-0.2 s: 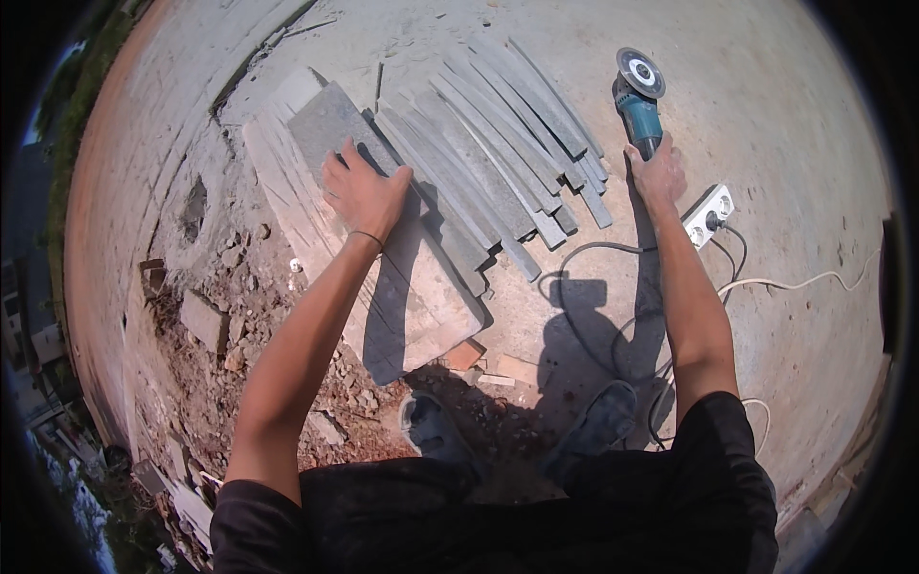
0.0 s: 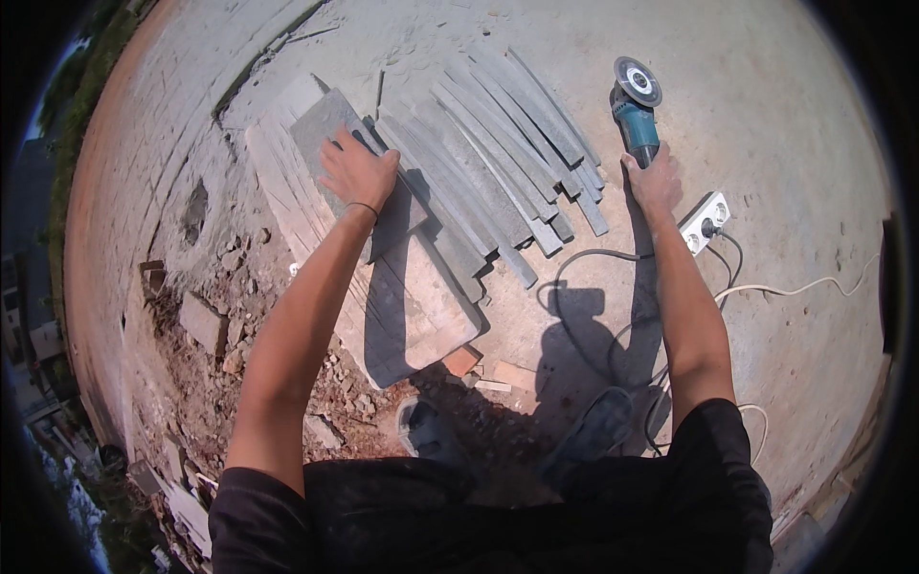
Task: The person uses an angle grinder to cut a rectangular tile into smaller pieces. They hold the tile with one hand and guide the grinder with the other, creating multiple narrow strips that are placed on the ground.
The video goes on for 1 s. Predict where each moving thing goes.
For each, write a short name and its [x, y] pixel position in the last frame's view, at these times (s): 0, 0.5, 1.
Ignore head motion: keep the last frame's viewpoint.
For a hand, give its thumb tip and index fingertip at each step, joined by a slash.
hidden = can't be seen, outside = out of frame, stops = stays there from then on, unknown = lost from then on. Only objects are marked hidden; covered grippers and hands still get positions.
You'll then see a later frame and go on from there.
left hand: [390, 153]/[339, 127] [348, 100]/[323, 92] [379, 137]/[310, 132]

